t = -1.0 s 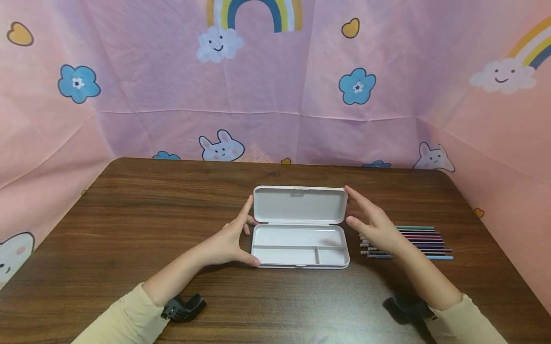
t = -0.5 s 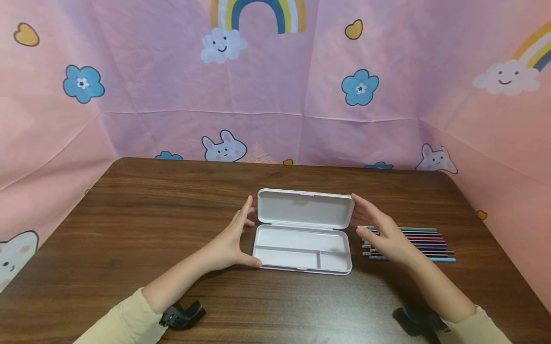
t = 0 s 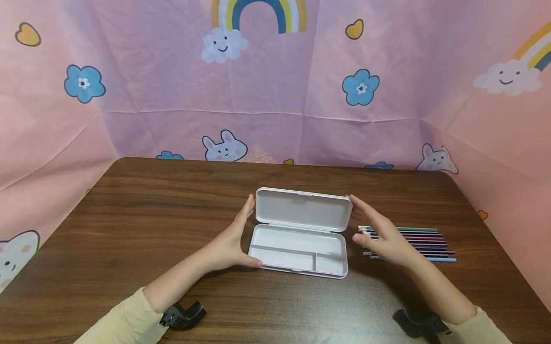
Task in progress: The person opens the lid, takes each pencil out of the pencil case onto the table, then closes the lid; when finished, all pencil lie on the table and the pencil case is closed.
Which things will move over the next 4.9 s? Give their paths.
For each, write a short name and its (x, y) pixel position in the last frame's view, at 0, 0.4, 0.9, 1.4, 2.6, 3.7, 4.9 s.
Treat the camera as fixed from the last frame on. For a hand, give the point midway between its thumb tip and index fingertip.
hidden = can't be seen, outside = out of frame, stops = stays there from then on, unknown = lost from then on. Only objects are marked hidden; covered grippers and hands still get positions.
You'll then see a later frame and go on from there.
white plastic pencil case: (300, 237) (300, 236) (302, 235) (305, 233) (313, 244) (312, 248) (311, 249)
left hand: (249, 228) (250, 230) (252, 229) (256, 227) (260, 241) (267, 246) (270, 252)
right hand: (342, 216) (342, 216) (343, 215) (346, 215) (353, 221) (355, 251) (345, 266)

